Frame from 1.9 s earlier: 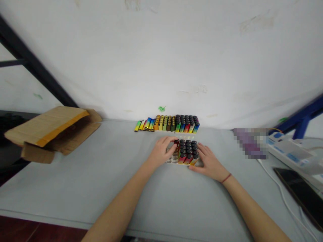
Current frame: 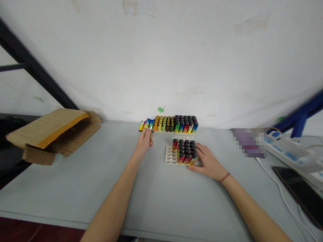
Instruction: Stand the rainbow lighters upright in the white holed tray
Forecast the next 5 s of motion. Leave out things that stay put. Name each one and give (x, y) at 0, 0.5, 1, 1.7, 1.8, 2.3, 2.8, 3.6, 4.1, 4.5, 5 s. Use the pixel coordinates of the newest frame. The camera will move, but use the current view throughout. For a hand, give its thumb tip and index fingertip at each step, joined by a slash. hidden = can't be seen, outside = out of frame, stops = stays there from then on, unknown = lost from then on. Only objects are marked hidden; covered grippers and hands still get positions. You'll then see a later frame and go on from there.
green and yellow lighter: (150, 129) (154, 140) (154, 140) (154, 140) (154, 140) (165, 138) (174, 147) stops
white and yellow lighter: (141, 126) (141, 126) (141, 126) (141, 126) (141, 126) (141, 126) (141, 126) (141, 126) (141, 126) (136, 135) (137, 137)
left hand: (152, 127)/(152, 131) (151, 129)/(156, 139) (152, 135)/(155, 143) (151, 135)/(155, 143) (151, 135)/(155, 142) (167, 137)/(167, 136) (174, 146)/(177, 143) (156, 135)/(158, 130) (141, 136)/(141, 130) (138, 136)/(136, 133) (138, 140)/(136, 134)

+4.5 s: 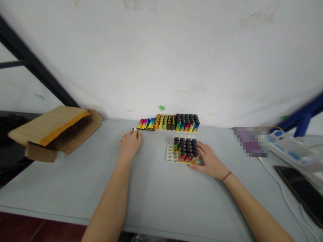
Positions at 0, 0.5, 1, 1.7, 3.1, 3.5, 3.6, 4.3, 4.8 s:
white and yellow lighter: (136, 133) (137, 135) (154, 136) (154, 138) (157, 139) (162, 138) (164, 140) (174, 148) (174, 148)
left hand: (139, 134)/(137, 131) (139, 138)/(137, 133) (156, 128)/(157, 132) (153, 130)/(156, 140) (155, 134)/(158, 142) (162, 132)/(163, 136) (166, 134)/(166, 135) (175, 148)/(177, 145) (175, 149)/(175, 145)

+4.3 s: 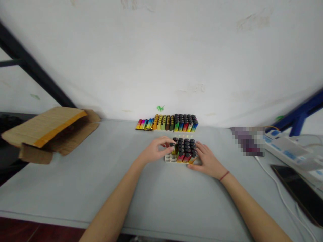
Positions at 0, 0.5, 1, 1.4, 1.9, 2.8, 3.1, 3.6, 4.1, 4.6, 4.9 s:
red and yellow lighter: (138, 124) (138, 124) (138, 124) (138, 124) (135, 131) (145, 136) (144, 137) (145, 133) (149, 136) stops
magenta and yellow lighter: (142, 124) (142, 124) (142, 124) (142, 124) (139, 132) (148, 137) stops
left hand: (174, 148)/(175, 145) (174, 149)/(173, 145) (165, 140)/(167, 136) (142, 132)/(140, 125) (138, 134)/(137, 132) (148, 137)/(144, 132) (145, 136)/(145, 137) (144, 124)/(145, 129) (148, 131)/(150, 139) stops

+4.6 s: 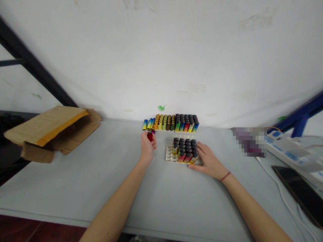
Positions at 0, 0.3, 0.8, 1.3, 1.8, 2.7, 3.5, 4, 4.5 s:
red and yellow lighter: (150, 136) (151, 136) (160, 138) (170, 149) (175, 151) stops
magenta and yellow lighter: (150, 137) (150, 137) (150, 137) (150, 137) (150, 137) (151, 136) (155, 137) (158, 140) (159, 140)
left hand: (147, 131)/(152, 139) (149, 133)/(152, 139) (161, 131)/(161, 137) (172, 152)/(173, 148) (176, 156)/(177, 151) (155, 137)/(154, 134) (154, 126)/(159, 135) (155, 128)/(160, 143) (157, 129)/(158, 144)

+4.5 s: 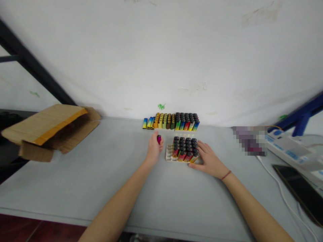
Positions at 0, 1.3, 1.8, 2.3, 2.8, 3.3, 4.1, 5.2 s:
magenta and yellow lighter: (159, 139) (157, 139) (166, 137) (171, 151) (173, 153) stops
blue and yellow lighter: (145, 123) (145, 123) (145, 123) (145, 123) (145, 123) (145, 123) (143, 130) (149, 130)
left hand: (157, 128)/(159, 143) (154, 130)/(157, 142) (167, 133)/(166, 134) (172, 152)/(170, 148) (174, 156)/(172, 151) (152, 129)/(150, 137) (141, 130)/(141, 128) (152, 131)/(148, 129)

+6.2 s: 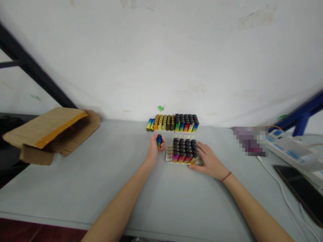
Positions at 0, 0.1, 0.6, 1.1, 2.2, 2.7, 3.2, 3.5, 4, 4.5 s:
blue and yellow lighter: (159, 141) (158, 141) (157, 141) (157, 140) (166, 139) (169, 141) stops
blue and yellow lighter: (149, 124) (149, 124) (149, 124) (149, 124) (149, 124) (149, 124) (149, 124) (149, 124) (145, 127) (140, 129)
left hand: (157, 131)/(162, 142) (157, 132)/(161, 143) (156, 136)/(159, 144) (155, 133)/(159, 143) (166, 134)/(167, 133) (169, 138)/(171, 138) (166, 139)/(168, 137) (150, 132)/(149, 125) (147, 131)/(146, 129) (145, 133)/(146, 132)

